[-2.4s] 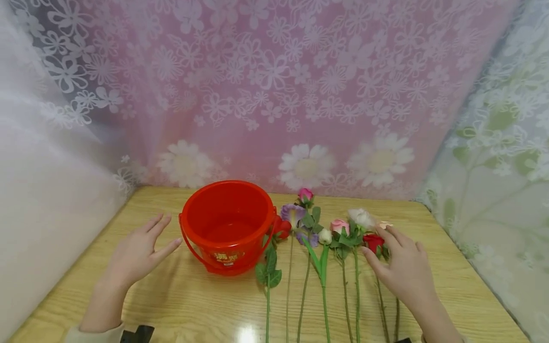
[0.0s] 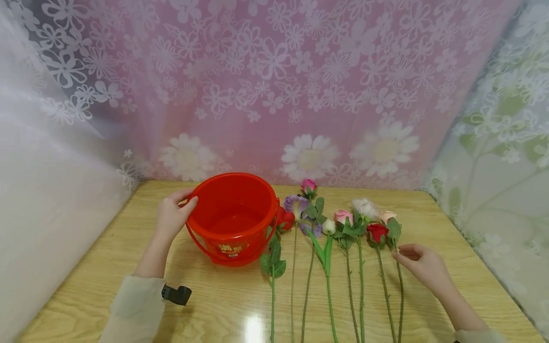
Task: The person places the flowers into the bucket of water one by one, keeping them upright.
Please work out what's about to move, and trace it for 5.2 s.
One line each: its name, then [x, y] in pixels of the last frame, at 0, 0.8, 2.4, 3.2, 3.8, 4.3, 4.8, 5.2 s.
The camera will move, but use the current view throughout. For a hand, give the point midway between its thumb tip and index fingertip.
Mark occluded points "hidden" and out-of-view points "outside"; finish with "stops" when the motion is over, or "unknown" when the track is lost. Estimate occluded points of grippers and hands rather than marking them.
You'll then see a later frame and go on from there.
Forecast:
peach rose: [398, 259] [398, 259] hidden [409, 243] [397, 231] [370, 214] [358, 197] [354, 184]
right hand: [399, 250] [409, 255] unknown

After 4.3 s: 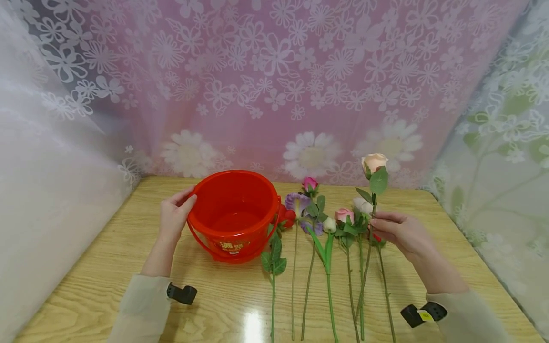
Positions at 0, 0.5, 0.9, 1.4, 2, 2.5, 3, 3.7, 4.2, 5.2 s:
peach rose: [373, 215] [362, 197] [356, 184] [350, 166] [327, 143] [300, 143] [274, 165] [260, 174] [257, 174] [244, 178]
right hand: [377, 218] [365, 199] [359, 186] [353, 167] [331, 144] [301, 145] [275, 172] [264, 183] [262, 185] [281, 185]

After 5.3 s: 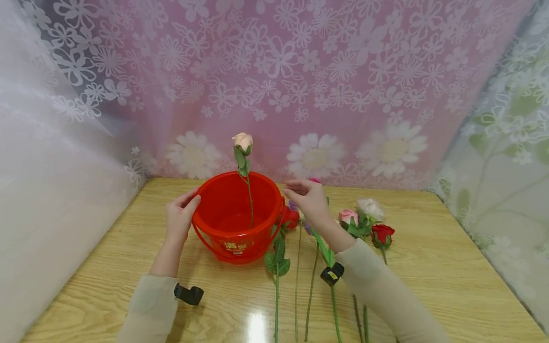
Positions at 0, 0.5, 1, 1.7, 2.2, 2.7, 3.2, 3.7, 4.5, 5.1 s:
dark red rose: [385, 263] [385, 263] [385, 263] [385, 263] [385, 263] [385, 263] [385, 263] [386, 268] [390, 263] [394, 252]
right hand: [290, 187] [313, 201] [346, 219] [379, 238] [397, 247] [392, 259] [392, 263] [390, 268] [393, 264] [395, 249]

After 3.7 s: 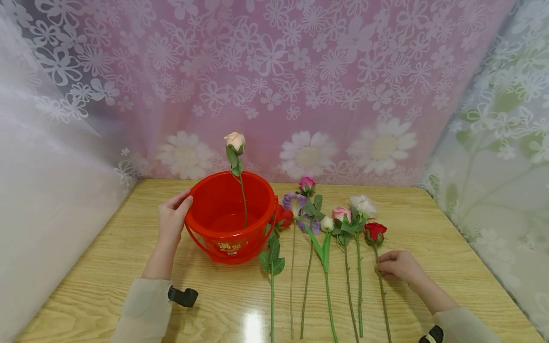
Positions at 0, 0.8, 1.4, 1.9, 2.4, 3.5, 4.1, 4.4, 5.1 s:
dark red rose: [377, 263] [382, 259] [385, 248] [378, 234] [363, 219] [346, 179] [336, 166] [321, 167] [287, 175]
right hand: [383, 263] [385, 259] [387, 244] [383, 230] [370, 211] [360, 172] [349, 161] [334, 160] [295, 172]

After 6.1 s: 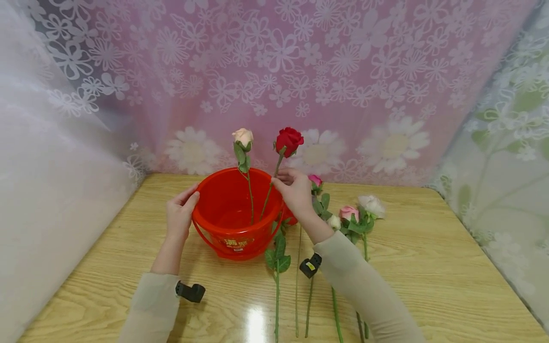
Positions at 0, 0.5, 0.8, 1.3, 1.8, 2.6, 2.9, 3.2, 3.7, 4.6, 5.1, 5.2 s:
dark red rose: [276, 173] [251, 172] stops
right hand: [278, 176] [275, 178] [281, 180] [299, 192] [320, 204] [352, 219] [365, 226] [369, 229] [373, 232] [372, 240] stops

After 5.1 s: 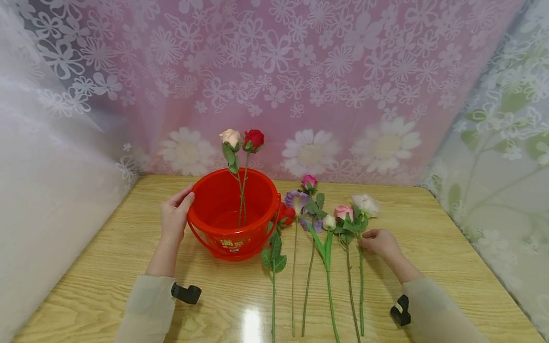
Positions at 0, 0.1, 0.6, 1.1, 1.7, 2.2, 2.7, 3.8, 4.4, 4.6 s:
white rose: [360, 239] [360, 239] [359, 240] [362, 241] [369, 239] [372, 230] [368, 220] [351, 193] [350, 160] [355, 145]
right hand: [366, 239] [366, 240] [365, 243] [367, 243] [371, 239] [375, 231] [372, 225] [352, 194] [351, 165] [351, 153]

